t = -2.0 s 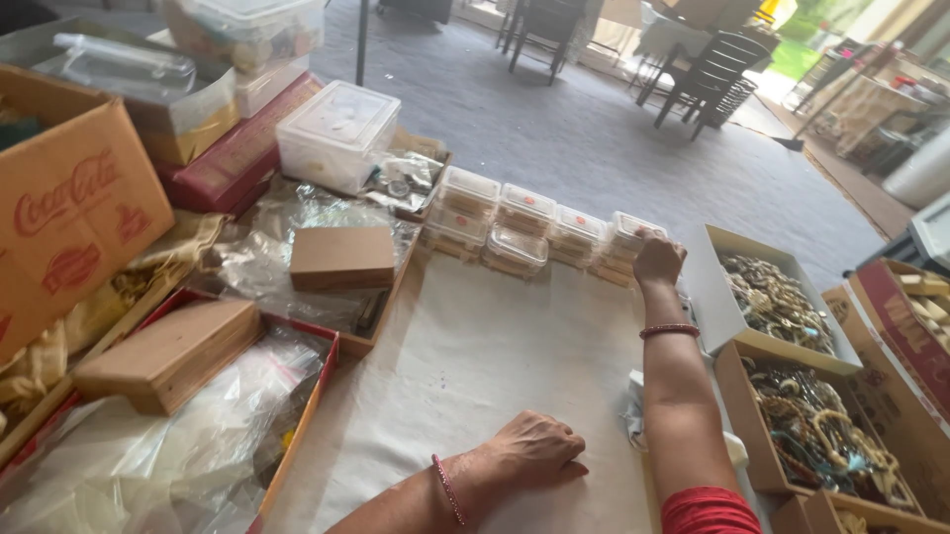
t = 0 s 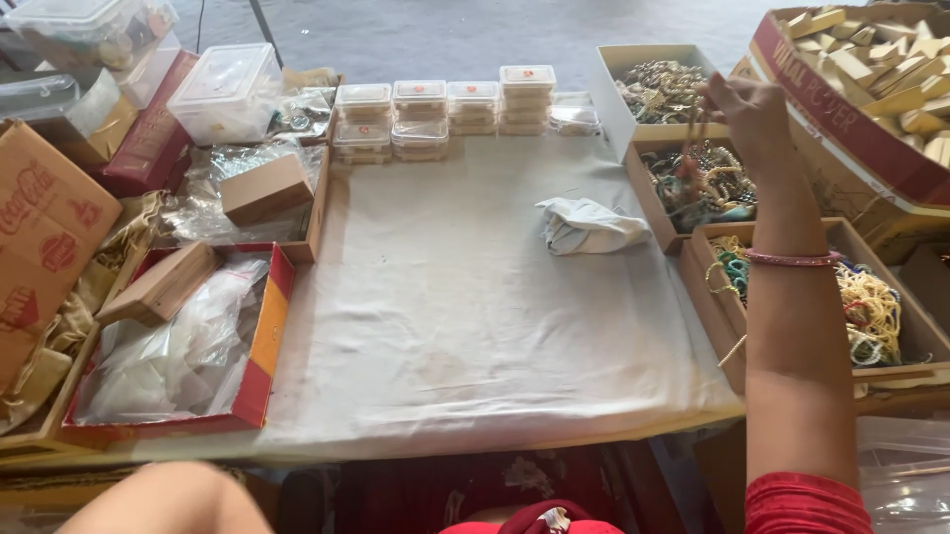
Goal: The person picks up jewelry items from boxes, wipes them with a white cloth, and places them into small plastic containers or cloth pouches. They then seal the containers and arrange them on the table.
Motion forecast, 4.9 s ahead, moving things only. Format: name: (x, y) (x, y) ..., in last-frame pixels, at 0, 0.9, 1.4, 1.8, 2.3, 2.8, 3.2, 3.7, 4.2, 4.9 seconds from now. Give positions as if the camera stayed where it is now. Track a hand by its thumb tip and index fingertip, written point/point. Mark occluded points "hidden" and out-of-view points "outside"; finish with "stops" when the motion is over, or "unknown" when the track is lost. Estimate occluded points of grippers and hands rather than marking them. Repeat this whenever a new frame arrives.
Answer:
tan bead necklace with red tassel: (692, 151) (463, 278) (462, 265) (468, 292) (466, 292) (526, 260) (559, 261) (476, 233) (534, 239) (485, 248)
dark bead necklace bunch: (683, 185) (479, 242) (515, 202) (645, 176) (645, 176) hidden hidden hidden hidden hidden
white cloth: (589, 227) (589, 227) (589, 227) (589, 227) (514, 243) (578, 223) (537, 229) (557, 218) (493, 225) (565, 222)
left hand: outside/(357, 505) (475, 272)/(470, 257) (425, 221)/(431, 227) (424, 224)/(419, 223) (453, 251)/(445, 247) (441, 284)/(437, 268) (525, 314)/(523, 264) (414, 232)/(407, 228) (445, 250)/(439, 225) (431, 254)/(432, 248)
right hand: (715, 77)/(701, 92) (486, 272)/(480, 241) (551, 180)/(539, 164) (681, 140)/(685, 109) (522, 254)/(510, 235) (579, 234)/(570, 209) (544, 223)/(536, 208) (556, 215)/(554, 202) (486, 253)/(484, 217) (547, 229)/(553, 206)

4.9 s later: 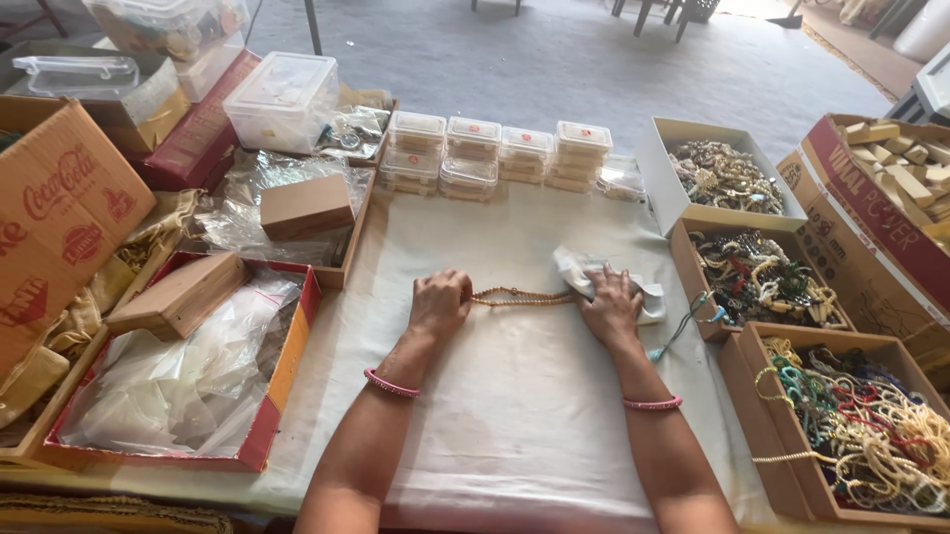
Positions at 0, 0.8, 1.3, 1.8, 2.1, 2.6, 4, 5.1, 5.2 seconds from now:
tan bead necklace with red tassel: (520, 298) (521, 299) (491, 300) (573, 304) (488, 296) (564, 316) (577, 272) (527, 291) (528, 293)
white cloth: (597, 279) (604, 277) (556, 277) (503, 288) (565, 276) (503, 292) (508, 279) (625, 267) (612, 261)
left hand: (464, 296)/(466, 290) (466, 298)/(455, 289) (454, 286)/(453, 290) (465, 293)/(466, 292) (436, 279)/(437, 281) (470, 293)/(460, 276) (467, 306)/(463, 297) stops
right hand: (585, 288)/(595, 265) (592, 285)/(606, 267) (543, 300)/(534, 272) (505, 318)/(508, 280) (548, 296)/(558, 281) (497, 332)/(491, 301) (504, 316)/(484, 289) (613, 290)/(618, 275) (596, 278)/(604, 261)

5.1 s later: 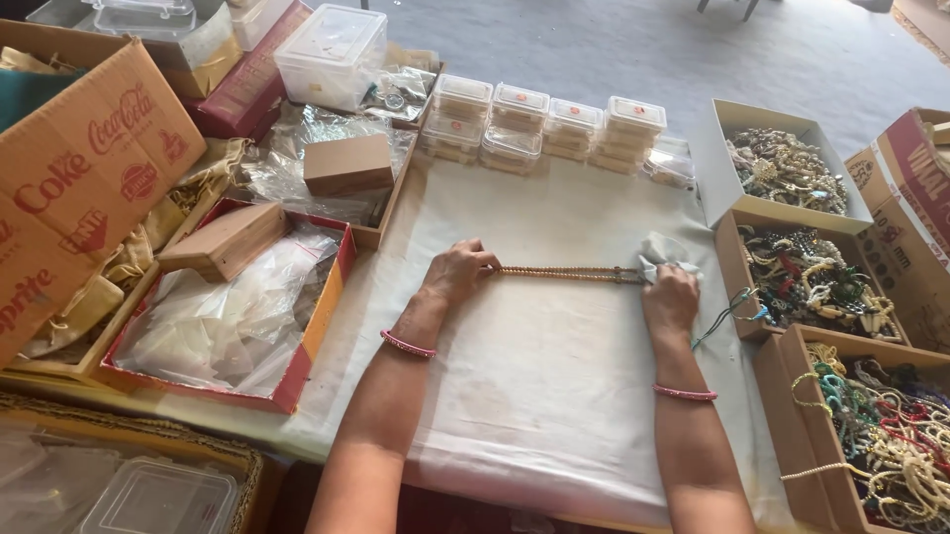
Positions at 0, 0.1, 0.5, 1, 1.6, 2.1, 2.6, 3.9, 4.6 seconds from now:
tan bead necklace with red tassel: (561, 273) (563, 274) (540, 274) (554, 279) (567, 285) (567, 294) (547, 305) (542, 321) (532, 301)
white cloth: (667, 258) (655, 251) (586, 250) (560, 241) (696, 257) (688, 272) stops
left hand: (493, 273)/(498, 269) (497, 277)/(502, 274) (503, 280)/(488, 276) (498, 281)/(484, 277) (487, 280)/(480, 270) (529, 266)/(527, 273) (518, 282)/(533, 267) (540, 285)/(544, 291) (530, 285)/(528, 269)
right hand: (649, 281)/(657, 267) (635, 266)/(645, 250) (580, 279)/(578, 246) (558, 283)/(556, 252) (677, 269)/(692, 258) (544, 282)/(541, 272) (535, 291)/(545, 288) (551, 281)/(557, 275) (545, 283)/(551, 281)

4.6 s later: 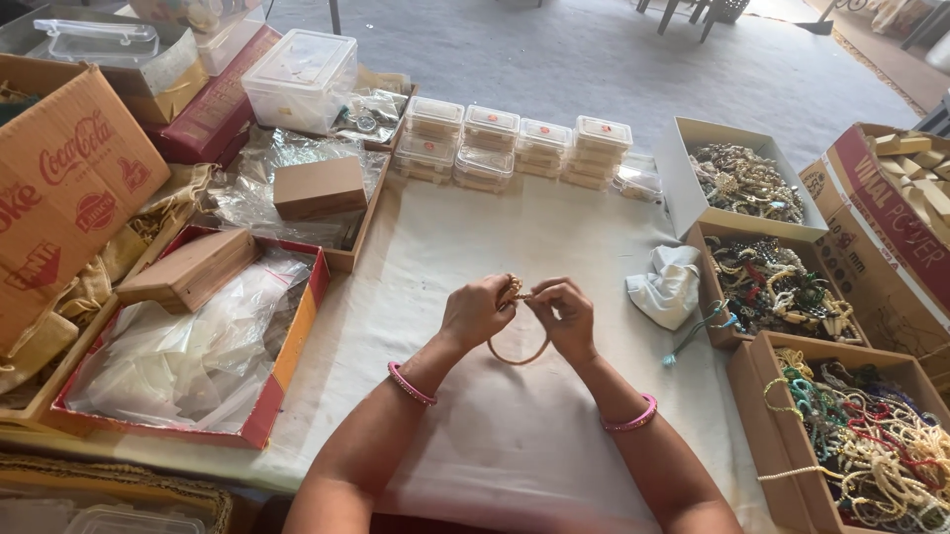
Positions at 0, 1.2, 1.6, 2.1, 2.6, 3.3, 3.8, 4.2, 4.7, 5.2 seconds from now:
tan bead necklace with red tassel: (517, 319) (521, 319) (526, 305) (517, 283) (528, 289) (502, 261) (499, 252) (492, 257) (493, 257) (590, 240)
small clear plastic bag: hidden hidden hidden hidden hidden hidden hidden hidden (404, 120) (479, 293)
left hand: (514, 304)/(511, 287) (520, 346)/(531, 331) (531, 324)/(527, 304) (515, 279)/(504, 274) (496, 268)/(490, 252) (495, 251)/(496, 257) (498, 242)/(479, 231) (425, 169)/(392, 146) (422, 145)/(430, 121) (451, 269)/(458, 241)
right hand: (529, 301)/(535, 299) (519, 340)/(516, 279) (535, 317)/(535, 292) (450, 235)/(451, 195) (343, 191)/(332, 172) (499, 250)/(486, 250) (511, 243)/(494, 236) (502, 248)/(490, 242) (504, 247)/(490, 241) (602, 236)/(602, 227)

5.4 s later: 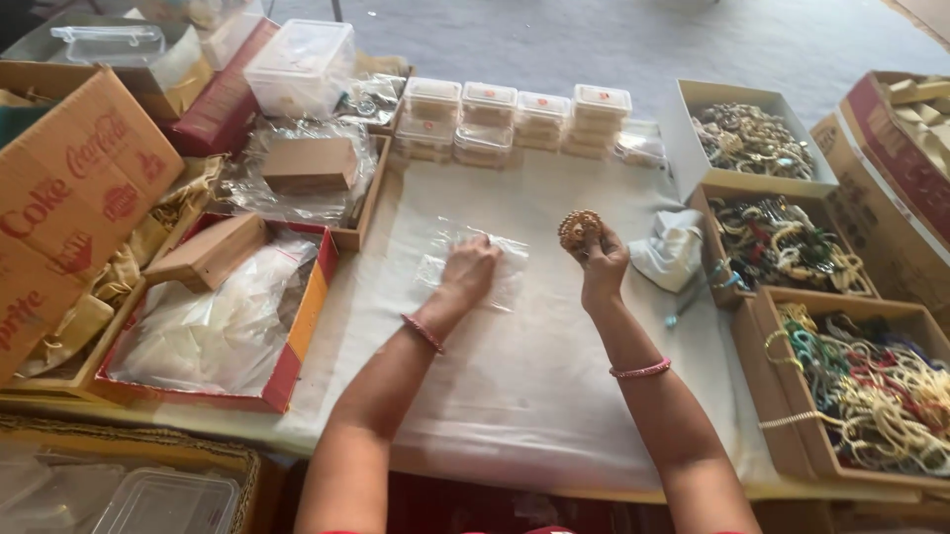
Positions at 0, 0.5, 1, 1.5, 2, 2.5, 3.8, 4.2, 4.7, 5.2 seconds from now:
tan bead necklace with red tassel: (580, 233) (576, 251) (561, 260) (520, 285) (511, 303) (526, 296) hidden (538, 264) (563, 262) (543, 268)
small clear plastic bag: (472, 264) (473, 255) (498, 260) (491, 269) (471, 261) (491, 249) (498, 250) (538, 247) (565, 236) (550, 240)
left hand: (491, 266)/(491, 249) (517, 282)/(505, 275) (515, 282)/(514, 273) (525, 290)/(515, 278) (493, 274)/(505, 266) (518, 298)/(534, 264) (501, 283)/(532, 264) (516, 268)/(485, 220) (504, 258)/(521, 236) (536, 266)/(535, 244)
right hand: (592, 227)/(589, 219) (587, 247)/(582, 239) (573, 259)/(574, 242) (534, 284)/(529, 261) (526, 298)/(513, 278) (532, 286)/(533, 277) (497, 319)/(504, 273) (548, 240)/(549, 235) (572, 195)/(580, 196) (569, 208)/(578, 205)

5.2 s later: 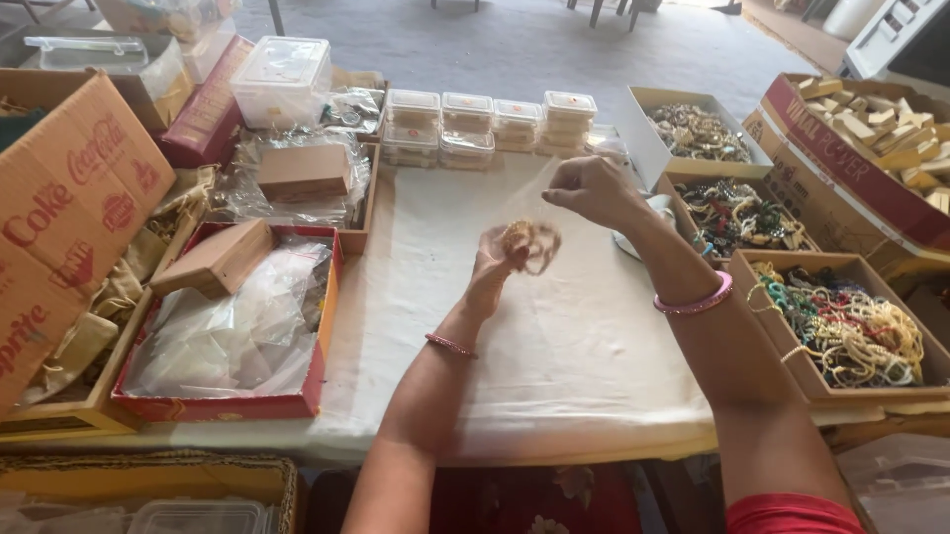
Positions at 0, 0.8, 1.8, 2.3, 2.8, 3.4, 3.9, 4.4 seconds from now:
tan bead necklace with red tassel: (530, 246) (518, 251) (504, 256) (504, 262) (505, 262) (506, 270) stops
small clear plastic bag: (534, 220) (524, 225) (502, 239) (510, 252) (514, 240) (510, 257) (513, 261) (531, 257)
left hand: (523, 246)/(518, 229) (510, 246)/(524, 230) (500, 238)/(511, 231) (490, 237)/(503, 232) (496, 239)/(500, 238) (501, 251)/(508, 245) (497, 249)/(508, 240) (492, 253)/(509, 246)
right hand: (552, 185)/(559, 184) (545, 194)/(550, 194) (538, 224)/(532, 211) (546, 237)/(536, 230) (553, 241)/(537, 204) (533, 254)/(533, 241) (554, 247)/(539, 234) (564, 244)/(560, 242)

